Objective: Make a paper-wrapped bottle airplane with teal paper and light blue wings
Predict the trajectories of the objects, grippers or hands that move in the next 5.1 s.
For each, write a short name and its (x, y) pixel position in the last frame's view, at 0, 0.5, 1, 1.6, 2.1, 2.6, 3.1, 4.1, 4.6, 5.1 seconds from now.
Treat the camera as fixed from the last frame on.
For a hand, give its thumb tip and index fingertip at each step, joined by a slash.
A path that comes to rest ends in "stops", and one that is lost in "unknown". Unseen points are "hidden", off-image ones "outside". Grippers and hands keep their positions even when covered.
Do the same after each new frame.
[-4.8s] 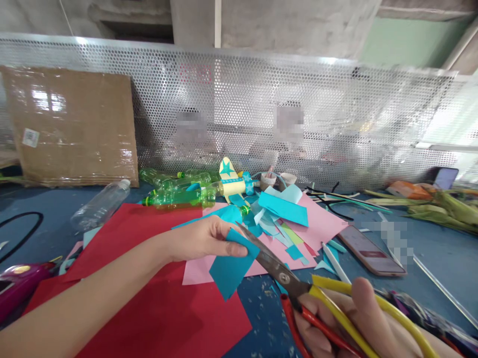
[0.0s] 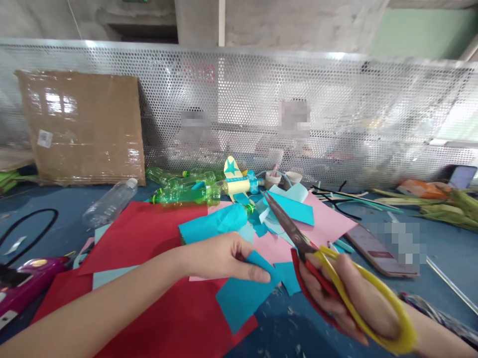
red and yellow handled scissors: (317, 261) (292, 244) (300, 246) stops
small teal paper piece: (246, 294) (248, 282) (273, 277) (279, 289) (280, 284) (280, 282) stops
left hand: (273, 284)/(271, 290) (276, 264)/(264, 253) (263, 246)/(261, 244) (282, 336)/(280, 317) (278, 314)/(274, 325) (278, 312)/(280, 327) (276, 316)/(273, 325) (280, 316)/(272, 321) (275, 310)/(273, 319) (272, 310)/(272, 319)
right hand: (319, 251)/(312, 288) (289, 249)/(287, 246) (288, 260)/(285, 262) (293, 305)/(292, 303) (297, 318)/(293, 327) (297, 315)/(294, 321) (295, 322)/(295, 330) (295, 319)/(296, 329) (294, 314)/(294, 325) (295, 312)/(296, 320)

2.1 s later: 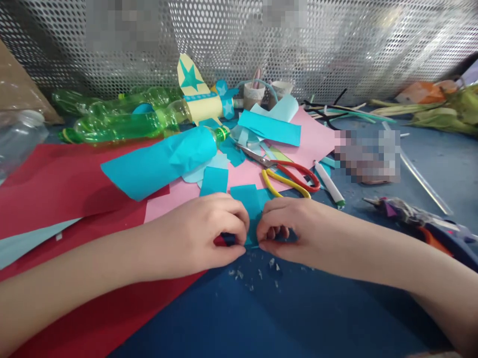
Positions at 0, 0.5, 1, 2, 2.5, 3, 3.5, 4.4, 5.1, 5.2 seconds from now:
right hand: (265, 243)/(261, 252) (266, 240)/(263, 246) (264, 247)/(262, 254) (263, 244)/(264, 253) (263, 240)/(262, 249) (264, 238)/(265, 245) (263, 235)/(262, 240) (265, 236)/(263, 245) (263, 234)/(263, 242) (263, 233)/(262, 238)

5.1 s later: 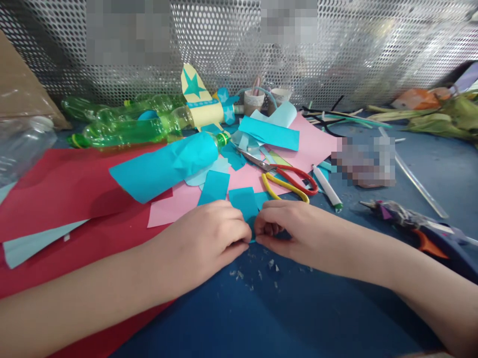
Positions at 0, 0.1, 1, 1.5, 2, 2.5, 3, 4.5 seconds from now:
left hand: (247, 243)/(243, 251) (246, 243)/(243, 251) (249, 238)/(246, 249) (249, 238)/(243, 250) (248, 235)/(244, 246) (246, 237)/(246, 248) (246, 234)/(245, 245) (243, 235)/(240, 241)

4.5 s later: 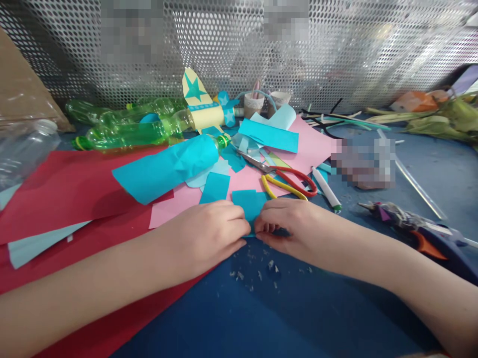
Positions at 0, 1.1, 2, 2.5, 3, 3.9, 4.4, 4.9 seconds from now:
left hand: (243, 236)/(240, 242) (243, 229)/(243, 235) (246, 225)/(246, 234) (244, 226)/(246, 235) (243, 226)/(242, 234) (246, 222)/(244, 231) (242, 225)/(242, 232) (246, 232)/(246, 242)

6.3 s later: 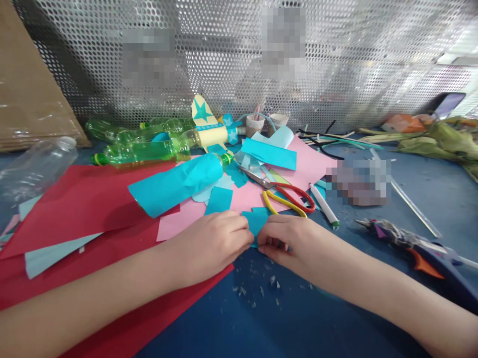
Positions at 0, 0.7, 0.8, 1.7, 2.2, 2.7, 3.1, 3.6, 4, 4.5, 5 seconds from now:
left hand: (250, 243)/(245, 250) (247, 241)/(249, 247) (249, 241)/(248, 248) (247, 237)/(245, 244) (249, 233)/(246, 241) (247, 239)/(249, 243) (249, 236)/(248, 242) (250, 245)/(249, 253) (250, 245)/(249, 252) (234, 246)/(248, 240) (245, 239)/(250, 248)

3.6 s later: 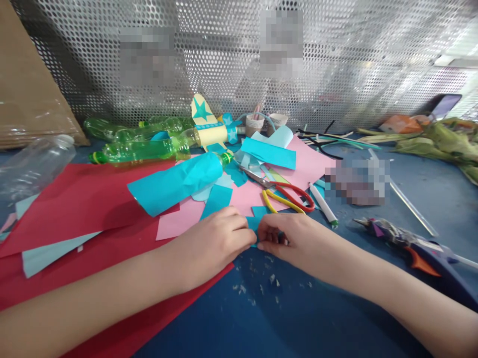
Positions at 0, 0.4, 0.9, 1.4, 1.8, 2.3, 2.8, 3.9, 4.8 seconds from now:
left hand: (250, 243)/(248, 251) (250, 243)/(249, 251) (234, 244)/(247, 238) (245, 237)/(250, 247) (246, 239)/(250, 246) (249, 238)/(251, 244) (247, 239)/(249, 245) (251, 236)/(250, 244) (252, 233)/(251, 240)
right hand: (263, 243)/(260, 245) (267, 246)/(262, 251) (269, 243)/(262, 248) (271, 240)/(262, 246) (271, 241)/(266, 247) (271, 238)/(264, 245) (271, 236)/(266, 245) (272, 236)/(265, 244) (267, 234)/(263, 238)

